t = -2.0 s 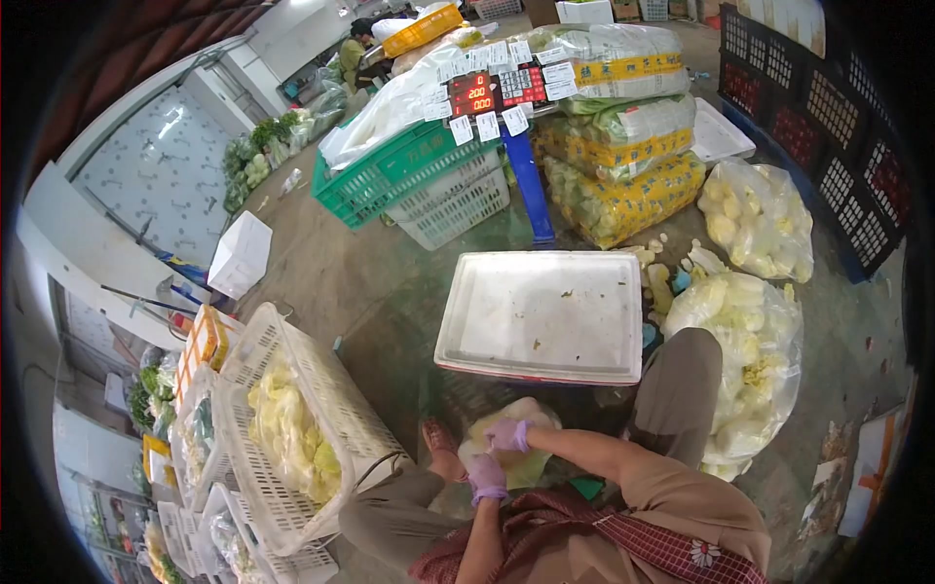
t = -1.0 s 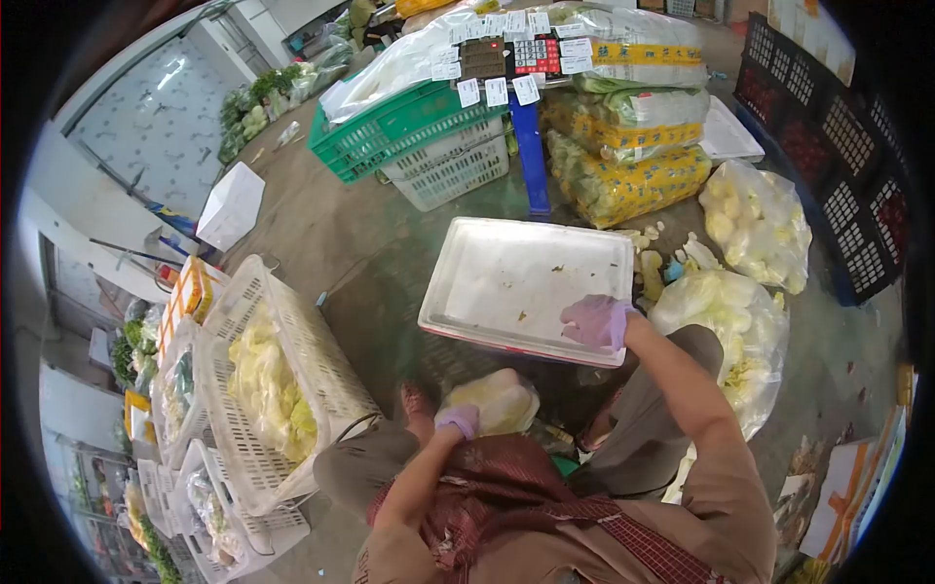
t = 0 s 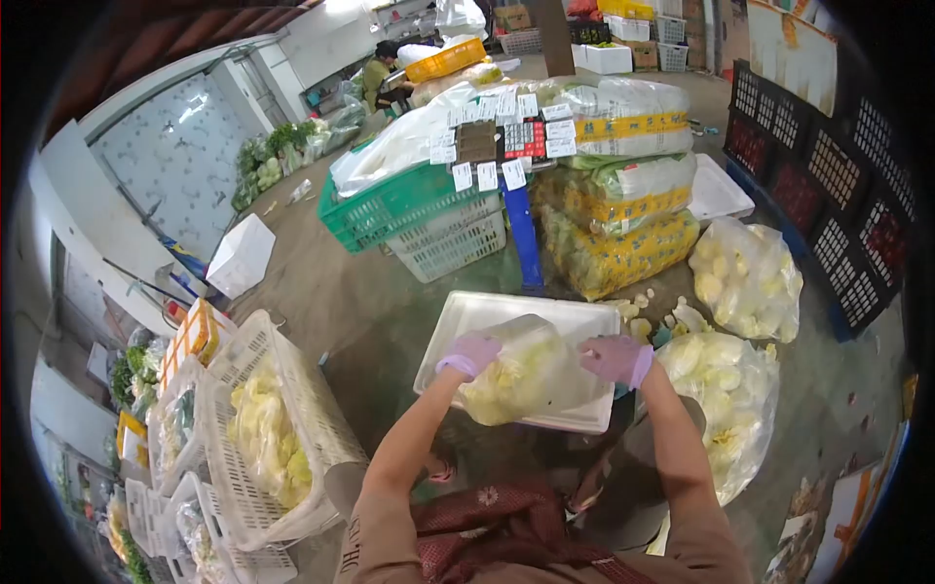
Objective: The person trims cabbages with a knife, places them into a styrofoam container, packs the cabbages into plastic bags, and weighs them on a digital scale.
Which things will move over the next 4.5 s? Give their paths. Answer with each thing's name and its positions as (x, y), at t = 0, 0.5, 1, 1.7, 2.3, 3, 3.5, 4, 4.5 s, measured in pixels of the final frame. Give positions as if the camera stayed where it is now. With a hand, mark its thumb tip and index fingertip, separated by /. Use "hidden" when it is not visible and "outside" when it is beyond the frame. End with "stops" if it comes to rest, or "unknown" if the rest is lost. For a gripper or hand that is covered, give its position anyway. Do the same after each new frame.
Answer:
white paper label: (557, 111) (557, 111) (557, 111) (557, 111) (557, 111) (554, 111) (500, 212) (459, 335) hidden
left hand: (500, 347)/(493, 353) (507, 326)/(500, 332) (486, 326)/(478, 322) (488, 322)/(480, 315) (469, 319)/(461, 316) (458, 327)/(450, 323) (447, 328)/(440, 324) (419, 336)/(413, 335) (402, 337)/(397, 334)
right hand: (584, 364)/(584, 348) (590, 358)/(593, 347) (580, 365)/(582, 354) (549, 367)/(553, 357) (569, 229)/(568, 212) (564, 102)/(575, 110) (518, 197)/(518, 194) (465, 323)/(471, 325) (462, 349)/(479, 330)

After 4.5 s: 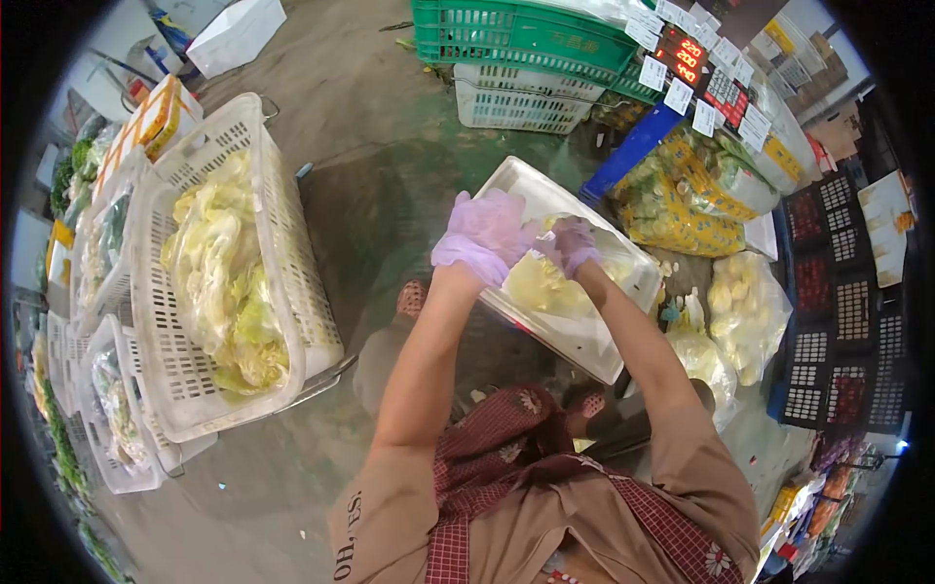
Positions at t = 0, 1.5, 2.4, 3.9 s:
small clear bag of cabbages: (558, 277) (571, 268) (565, 267) (412, 173)
left hand: (533, 228)/(514, 215) (598, 265)/(593, 255) (592, 232)/(581, 227) (405, 140)/(393, 147)
right hand: (535, 247)/(557, 230) (696, 320)/(695, 311) (679, 330)/(676, 316) (689, 370)/(693, 361)

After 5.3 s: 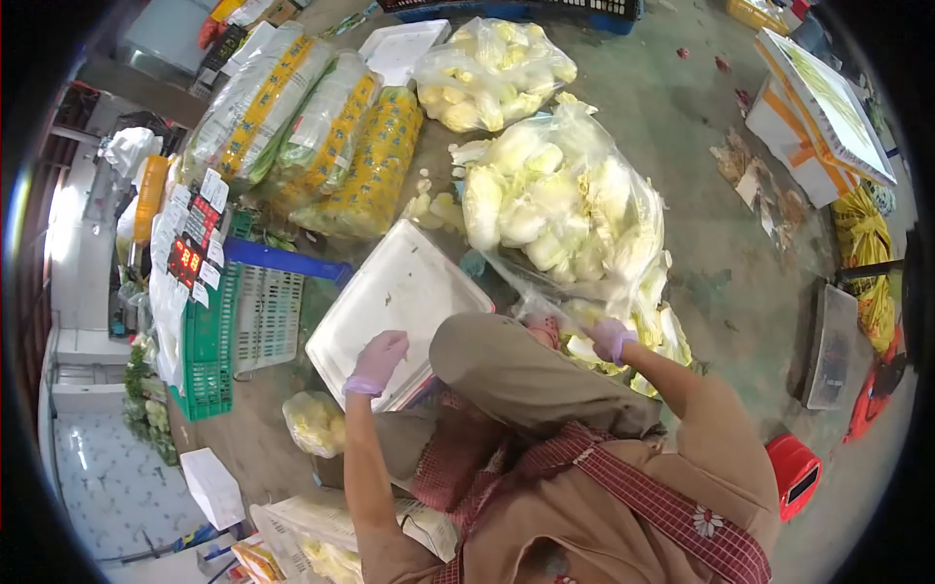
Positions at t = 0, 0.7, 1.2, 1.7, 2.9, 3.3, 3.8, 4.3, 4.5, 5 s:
left hand: (403, 342)/(403, 338) (367, 453)/(368, 450) (460, 455)/(466, 458) (453, 458)/(453, 459) (349, 386)/(349, 383) (359, 414)/(356, 412) (343, 414)/(341, 411) (339, 391)/(339, 388) (346, 385)/(345, 380) (373, 360)/(371, 355)
right hand: (595, 344)/(585, 329) (590, 312)/(584, 306) (602, 341)/(604, 340) (632, 361)/(635, 365) (643, 381)/(641, 381) (630, 393)/(631, 393) (613, 353)/(620, 347) (546, 341)/(550, 327) (546, 357)/(547, 342) (581, 390)/(580, 380)

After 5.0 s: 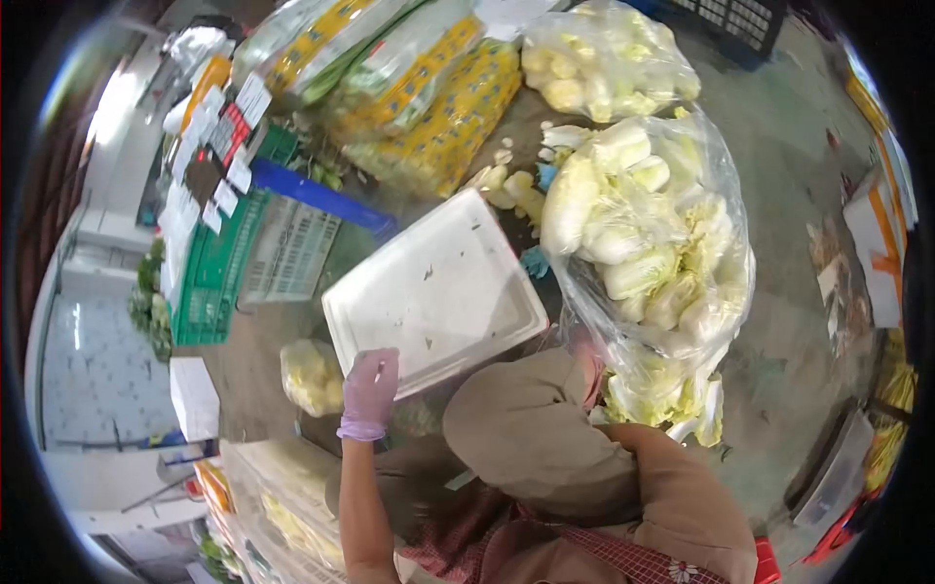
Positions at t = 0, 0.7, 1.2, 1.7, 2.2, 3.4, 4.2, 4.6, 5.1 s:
curved knife: hidden hidden (796, 349) (763, 329) (773, 333) (744, 344) (721, 395) (717, 397) (743, 398)
large clear bag of cabbages: (650, 234) (650, 234) (662, 235) (641, 237) (658, 247) (680, 247) (688, 257) stops
napa cabbage: hidden hidden hidden (725, 311) (726, 308) (750, 321) (757, 373) (757, 375) (755, 385)
left hand: (393, 361)/(392, 353) (568, 352)/(564, 341) (659, 313)/(653, 308) (719, 329)/(706, 307) (729, 331)/(709, 308) (740, 322)/(766, 311) (752, 395)/(762, 357) (751, 398)/(762, 359) (751, 400)/(757, 370)
right hand: (604, 438)/(607, 425) (674, 481)/(674, 467) (771, 394)/(775, 387) (756, 329)/(759, 333) (767, 339)/(766, 338) (750, 340)/(747, 337) (760, 405)/(769, 400) (759, 404)/(769, 398) (753, 411)/(757, 410)

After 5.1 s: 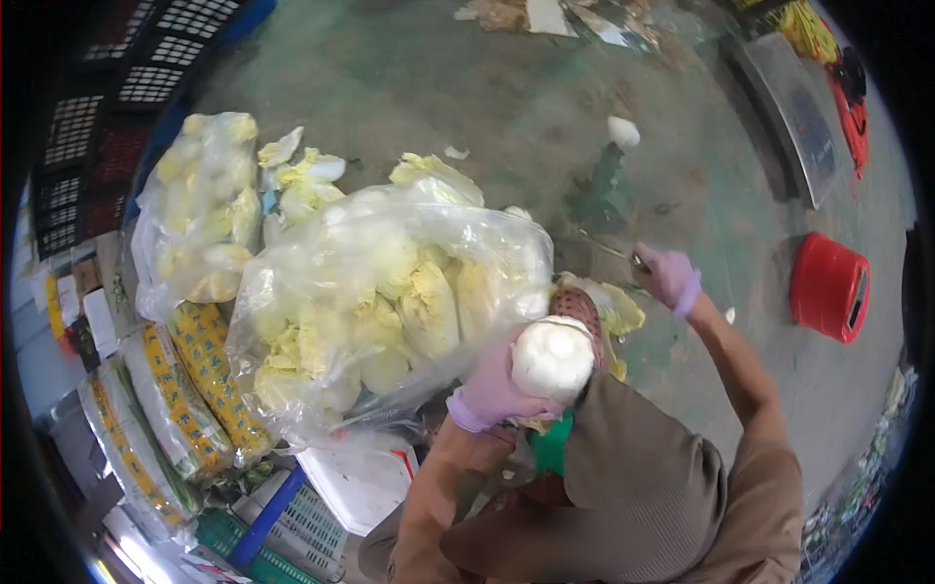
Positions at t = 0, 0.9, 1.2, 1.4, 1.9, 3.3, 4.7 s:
curved knife: (614, 251) (583, 240) (582, 229) (600, 193) (544, 253) (447, 400) (423, 276)
large clear bag of cabbages: (383, 310) (383, 310) (383, 310) (383, 310) (383, 310) (341, 375) (306, 343)
napa cabbage: (552, 359) (532, 317) (559, 299) (588, 273) (505, 321) (404, 504) (374, 487)
left hand: (557, 398)/(546, 323) (507, 305)/(514, 280) (512, 299)/(521, 283) (526, 336)/(517, 313) (461, 325)/(499, 296) (362, 542)/(379, 511) (354, 262)/(307, 251)
right hand: (629, 278)/(632, 269) (566, 285)/(571, 252) (587, 272)/(561, 266) (611, 248)/(579, 249) (530, 315)/(521, 263) (485, 416)/(464, 387) (446, 308)/(439, 302)

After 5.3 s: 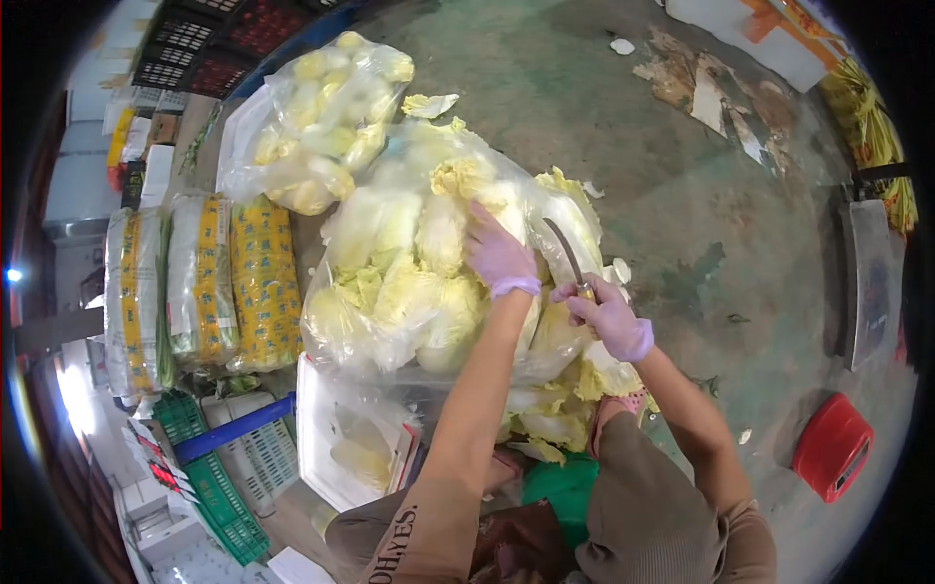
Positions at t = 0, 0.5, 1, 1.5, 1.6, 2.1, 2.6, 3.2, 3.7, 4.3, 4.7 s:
curved knife: (571, 260) (598, 277) (589, 384) (589, 403) (592, 401) (593, 400) (592, 404) (628, 308) (607, 315) (625, 311) (590, 319)
large clear bag of cabbages: (438, 260) (478, 278) stops
napa cabbage: (501, 222) (559, 351) (571, 379) (578, 395) (578, 396) (579, 400) (578, 403) (601, 361) (597, 399) (547, 369) (554, 374)
left hand: (515, 244)/(466, 205) (542, 374)/(539, 327) (582, 410)/(573, 354) (582, 427)/(578, 371) (585, 430)/(580, 373) (586, 429)/(578, 375) (586, 435)/(577, 377) (599, 376)/(589, 346) (547, 364)/(554, 342) (518, 361)/(550, 352) (525, 372)/(547, 356)
right hand: (571, 302)/(566, 296) (583, 341)/(582, 302) (613, 397)/(613, 384) (619, 409)/(621, 392) (621, 410)/(622, 390) (623, 401)/(626, 390) (624, 399)/(624, 391) (615, 365)/(608, 325) (622, 359)/(590, 344) (604, 347)/(594, 335) (580, 376)/(583, 343)

